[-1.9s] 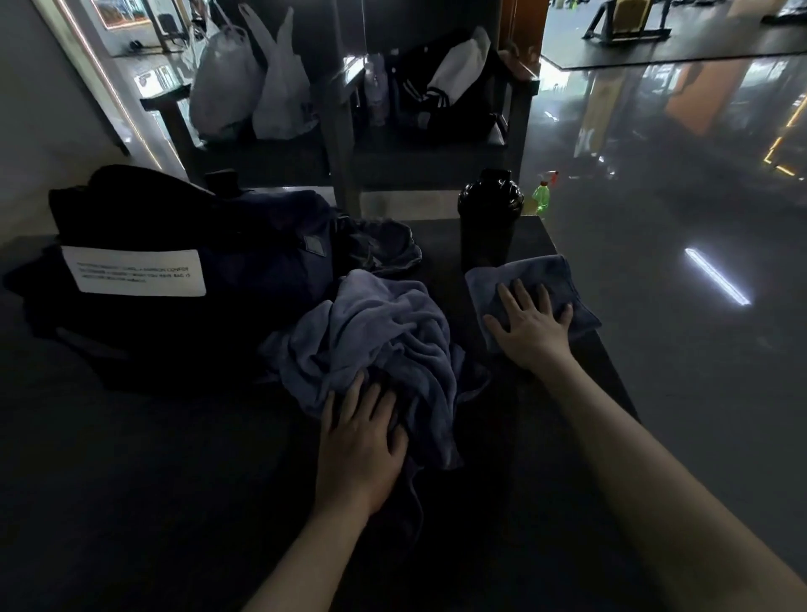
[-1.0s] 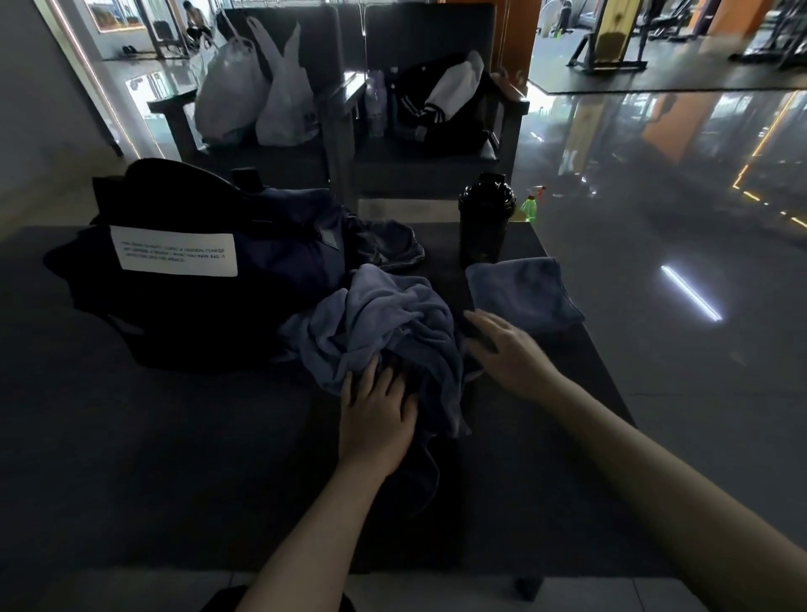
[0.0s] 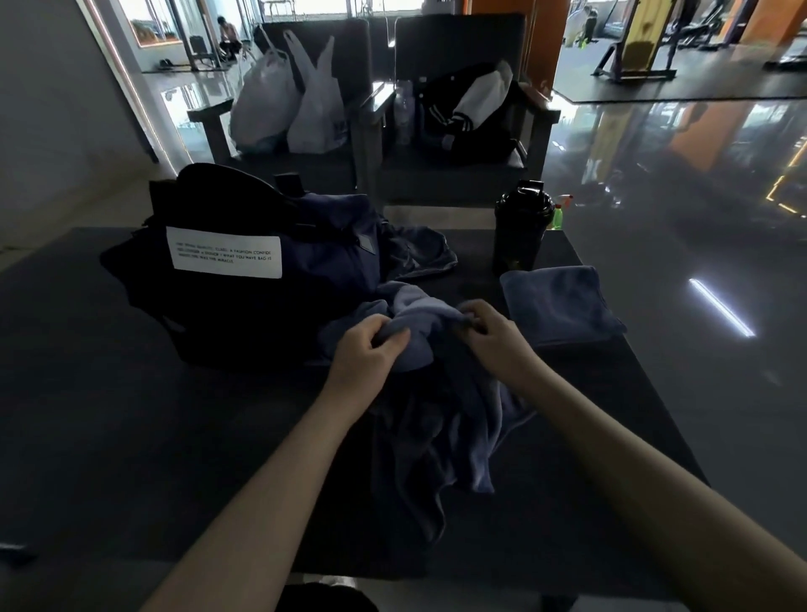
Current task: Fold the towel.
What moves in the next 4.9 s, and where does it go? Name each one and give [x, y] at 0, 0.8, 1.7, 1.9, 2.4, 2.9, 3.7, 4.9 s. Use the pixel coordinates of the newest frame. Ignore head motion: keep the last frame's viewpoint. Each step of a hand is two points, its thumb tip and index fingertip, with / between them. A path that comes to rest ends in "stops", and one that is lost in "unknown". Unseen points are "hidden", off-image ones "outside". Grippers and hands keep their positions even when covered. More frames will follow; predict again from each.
blue towel: [435, 379] [500, 333] [450, 388] [481, 376] [535, 348] [528, 397] [527, 424] [515, 403]
left hand: [406, 327]/[402, 345] [442, 428]/[388, 366] [397, 407]/[371, 381] [367, 384]/[363, 374] [425, 233]/[419, 230] [466, 338]/[450, 338] [474, 320]/[491, 338] [436, 252]/[410, 266]
right hand: [457, 325]/[449, 315] [679, 225]/[680, 238] [487, 389]/[493, 377] [536, 357]/[541, 360] [595, 339]/[592, 339] [528, 436]/[551, 436] [530, 347]/[522, 352] [641, 299]/[616, 284]

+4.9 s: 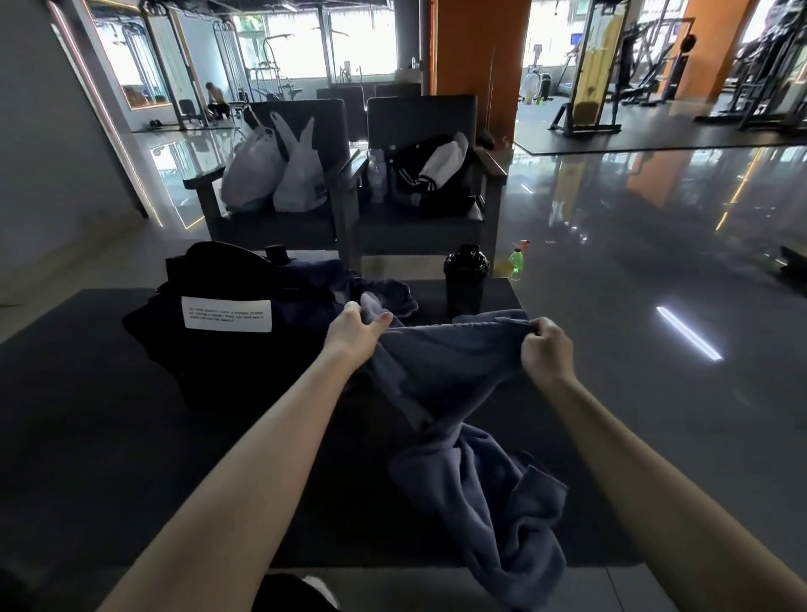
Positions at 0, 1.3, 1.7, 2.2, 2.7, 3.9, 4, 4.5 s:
blue towel: [456, 423] [455, 395] [458, 404] [456, 411] [449, 401] [459, 451] [463, 462] [459, 497]
left hand: [388, 311]/[370, 321] [405, 411]/[414, 402] [406, 437]/[419, 421] [385, 406]/[384, 400] [408, 431]/[405, 424] [374, 487]/[357, 496] [383, 517]/[358, 502] [374, 544]/[361, 562]
right hand: [539, 338]/[525, 327] [454, 416]/[466, 426] [467, 463]/[470, 465] [524, 441]/[521, 463] [456, 469]/[469, 467] [577, 494]/[579, 488] [564, 513]/[572, 496] [576, 573]/[559, 570]

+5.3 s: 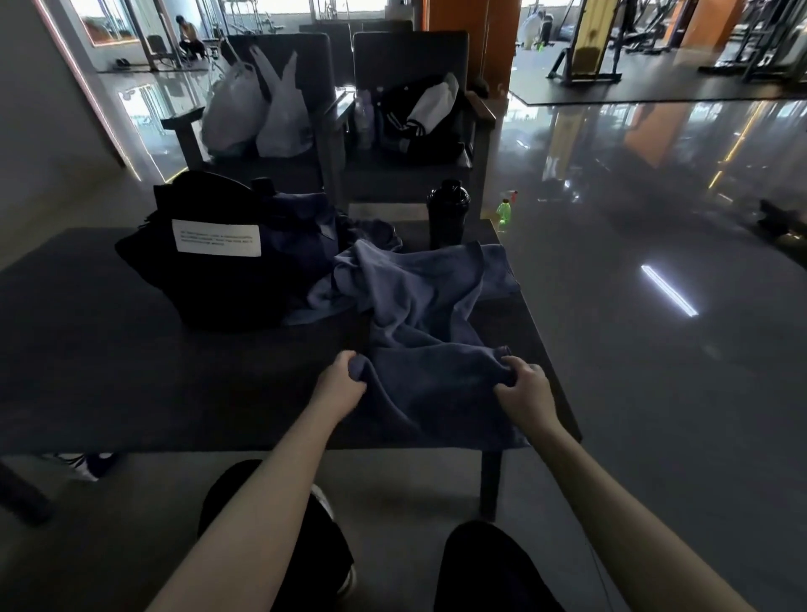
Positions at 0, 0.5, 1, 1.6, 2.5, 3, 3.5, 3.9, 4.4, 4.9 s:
blue towel: [432, 347] [428, 354] [435, 359] [449, 371] [436, 345] [436, 347] [431, 346] [431, 347] [429, 349] [428, 353]
left hand: [362, 382]/[353, 352] [328, 395]/[352, 383] [350, 383]/[339, 403] [369, 376]/[379, 390] [381, 347]/[371, 349] [383, 346]/[374, 343] [359, 351]/[354, 363] [359, 334]/[354, 338] [357, 326]/[352, 331] [352, 304]/[348, 305]
right hand: [500, 386]/[503, 359] [519, 427]/[506, 417] [552, 383]/[545, 396] [561, 389]/[555, 406] [507, 343]/[504, 343] [500, 376]/[513, 369] [522, 359]/[528, 362] [509, 333]/[503, 334] [501, 324]/[497, 331] [488, 313]/[496, 309]

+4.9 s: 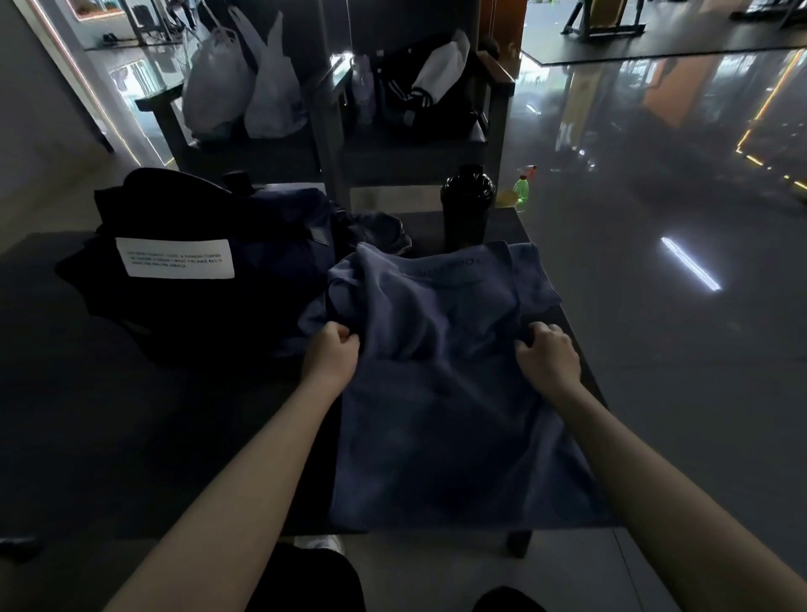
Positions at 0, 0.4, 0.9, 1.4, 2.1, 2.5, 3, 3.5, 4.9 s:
blue towel: [448, 391] [454, 386] [451, 386] [459, 422] [465, 439] [464, 442] [462, 442] [465, 438] [469, 470]
left hand: [353, 333]/[347, 331] [364, 280]/[360, 295] [382, 276]/[374, 275] [359, 376]/[355, 376] [327, 406]/[345, 405] [365, 408]/[356, 410] [337, 423]/[356, 435] [378, 356]/[381, 327] [341, 470]/[353, 476]
right hand: [522, 339]/[531, 330] [506, 291]/[510, 304] [515, 283]/[508, 279] [538, 365]/[549, 379] [557, 410]/[551, 405] [577, 414]/[556, 406] [569, 431]/[565, 444] [536, 356]/[527, 322] [589, 497]/[582, 502]

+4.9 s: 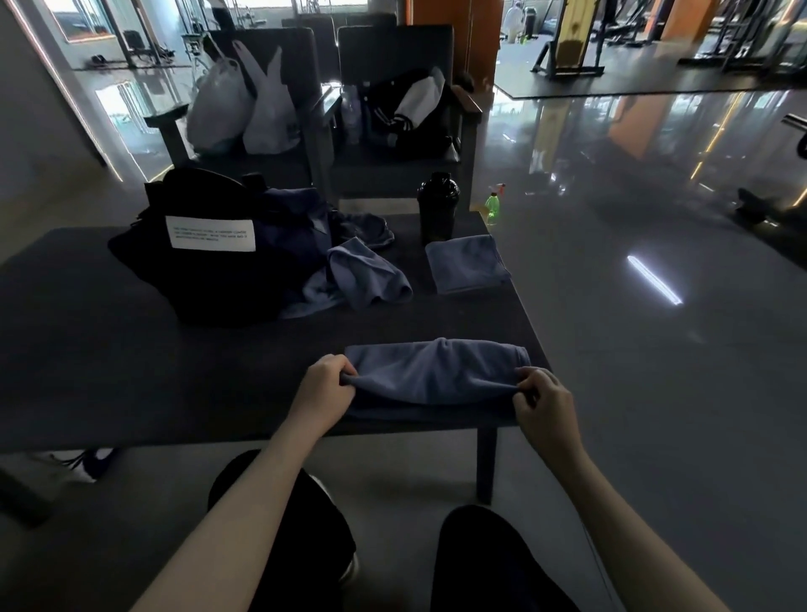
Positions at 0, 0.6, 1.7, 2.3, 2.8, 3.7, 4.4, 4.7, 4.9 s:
blue towel: [436, 379] [434, 388] [424, 354] [419, 361] [409, 361] [402, 360] [447, 341] [463, 346] [472, 350]
left hand: [342, 383]/[352, 384] [355, 408]/[346, 400] [350, 334]/[345, 342] [344, 355]/[326, 358] [351, 355]/[327, 361] [351, 361]/[329, 355] [420, 315]/[419, 295] [420, 335]/[422, 312] [435, 342]/[431, 337]
right hand: [521, 396]/[515, 396] [514, 431]/[511, 405] [507, 320]/[510, 328] [491, 348]/[504, 334] [464, 354]/[471, 326] [403, 372]/[400, 344] [435, 338]/[436, 331] [462, 329]/[463, 332] [477, 332]/[481, 339]

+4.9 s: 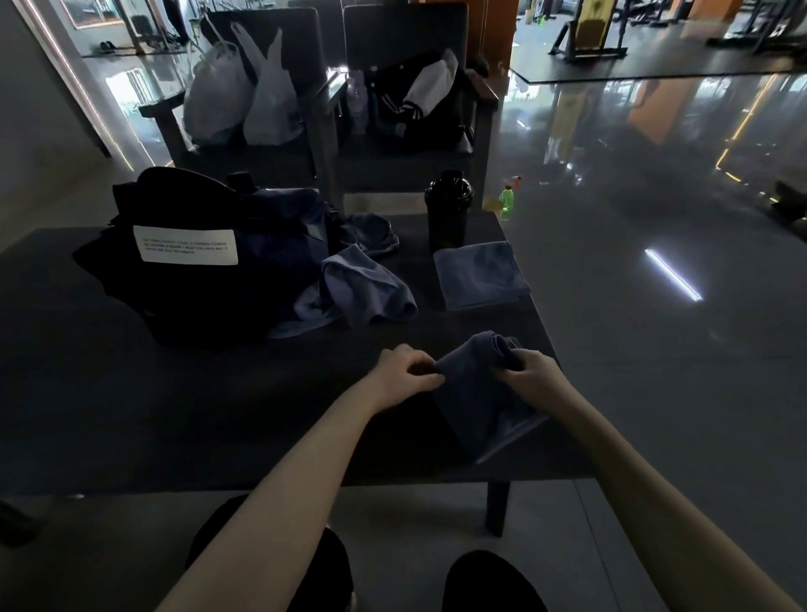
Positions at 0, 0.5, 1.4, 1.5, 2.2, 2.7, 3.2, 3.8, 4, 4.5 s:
blue towel: [485, 397] [492, 399] [472, 409] [474, 409] [461, 355] [474, 259] [471, 272] [476, 266] stops
blue towel: [356, 290] [356, 290] [356, 290] [356, 290] [356, 290] [360, 280] [370, 293] [366, 298] [366, 318] [409, 374]
left hand: [442, 377]/[437, 368] [456, 377]/[451, 373] [483, 405]/[461, 353] [483, 408]/[459, 353] [431, 341]/[417, 331] [387, 300]/[391, 280] [367, 279]/[363, 261] [374, 282]/[371, 291] [366, 282]/[365, 296] [317, 292]/[313, 315]
right hand: [492, 365]/[496, 373] [509, 362]/[521, 374] [480, 386]/[483, 353] [478, 386]/[483, 351] [485, 347]/[479, 307] [499, 250]/[507, 230] [497, 274]/[508, 258] [378, 334]/[392, 288] [386, 344]/[390, 312] [443, 331]/[446, 356]

